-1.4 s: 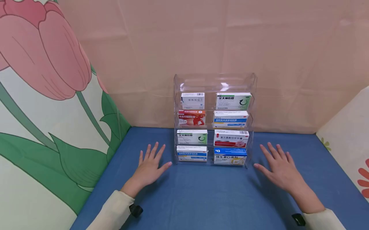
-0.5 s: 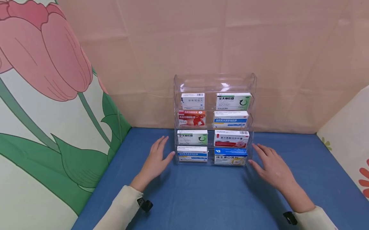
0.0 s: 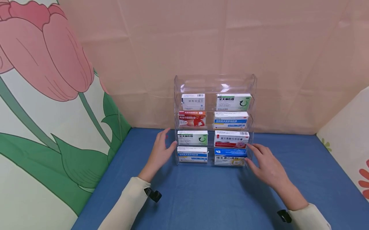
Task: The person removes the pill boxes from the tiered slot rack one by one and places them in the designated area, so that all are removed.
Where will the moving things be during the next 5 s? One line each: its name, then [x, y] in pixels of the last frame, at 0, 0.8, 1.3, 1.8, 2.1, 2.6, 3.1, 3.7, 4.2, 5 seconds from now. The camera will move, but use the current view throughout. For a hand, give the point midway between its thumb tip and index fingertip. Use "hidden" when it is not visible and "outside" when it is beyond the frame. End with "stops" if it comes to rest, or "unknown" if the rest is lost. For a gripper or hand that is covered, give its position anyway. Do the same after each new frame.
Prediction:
blue, white and yellow vitamin D box: [230, 157] [230, 157] [230, 157] [230, 157] [230, 155] [234, 149] [250, 151] [269, 155] [276, 158] [270, 160]
left hand: [171, 135] [174, 119] [174, 119] [175, 120] stops
right hand: [244, 154] [235, 154] [231, 154] [231, 153] [231, 152] [237, 147] [256, 148] [273, 151] [278, 152] [271, 152]

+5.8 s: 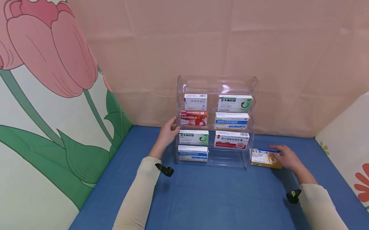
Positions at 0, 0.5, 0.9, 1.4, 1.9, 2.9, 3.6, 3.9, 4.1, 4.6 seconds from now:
white pill box with blue and yellow stripes: [193, 153] [193, 153] [193, 153] [193, 153] [193, 153] [193, 153] [193, 154] [193, 155] [195, 154] [204, 152]
right hand: [267, 150] [267, 144] [260, 144] [240, 146] [224, 148] [204, 149] [200, 151] [200, 151] [202, 150] [212, 147]

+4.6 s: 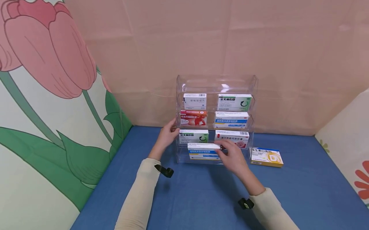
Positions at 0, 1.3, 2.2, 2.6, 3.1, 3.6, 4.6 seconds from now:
white pill box with blue and yellow stripes: [204, 151] [255, 163] [286, 169] [297, 170] [305, 169] [307, 166] [302, 160]
right hand: [212, 147] [267, 158] [299, 163] [311, 164] [320, 162] [322, 159] [320, 155]

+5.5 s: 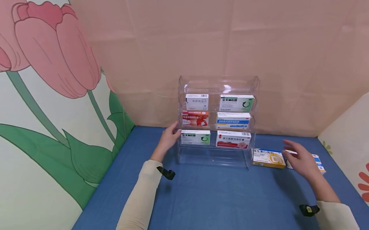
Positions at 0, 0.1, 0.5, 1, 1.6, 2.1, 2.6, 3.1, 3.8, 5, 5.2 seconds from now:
white and red pill box: [234, 140] [234, 140] [234, 140] [234, 140] [234, 140] [234, 140] [233, 139] [233, 140] [231, 133] [248, 154] [252, 158]
right hand: [280, 146] [277, 145] [267, 142] [258, 140] [249, 137] [243, 136] [237, 135] [238, 135] [239, 131] [255, 149] [259, 153]

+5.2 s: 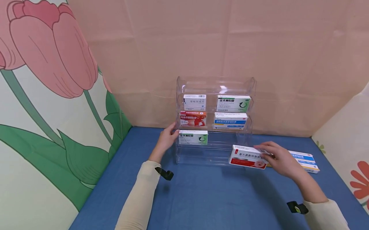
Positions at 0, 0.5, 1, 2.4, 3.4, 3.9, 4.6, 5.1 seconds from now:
white and red pill box: [249, 157] [258, 166] [265, 177] [270, 182] stops
right hand: [255, 152] [263, 161] [269, 170] [272, 174] [248, 160] [231, 150] [216, 140] [209, 134]

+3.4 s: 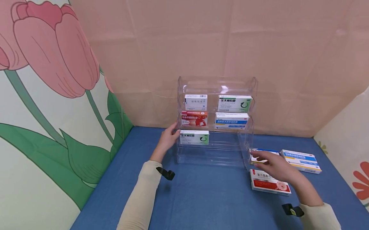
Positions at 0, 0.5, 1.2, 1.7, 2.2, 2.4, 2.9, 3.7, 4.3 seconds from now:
white and green pill box: [194, 137] [194, 137] [194, 137] [194, 137] [194, 137] [195, 138] [198, 135] [214, 141] [233, 147]
right hand: [249, 160] [232, 150] [217, 140] [210, 134] [204, 133] [203, 134] [208, 132] [226, 137] [245, 142]

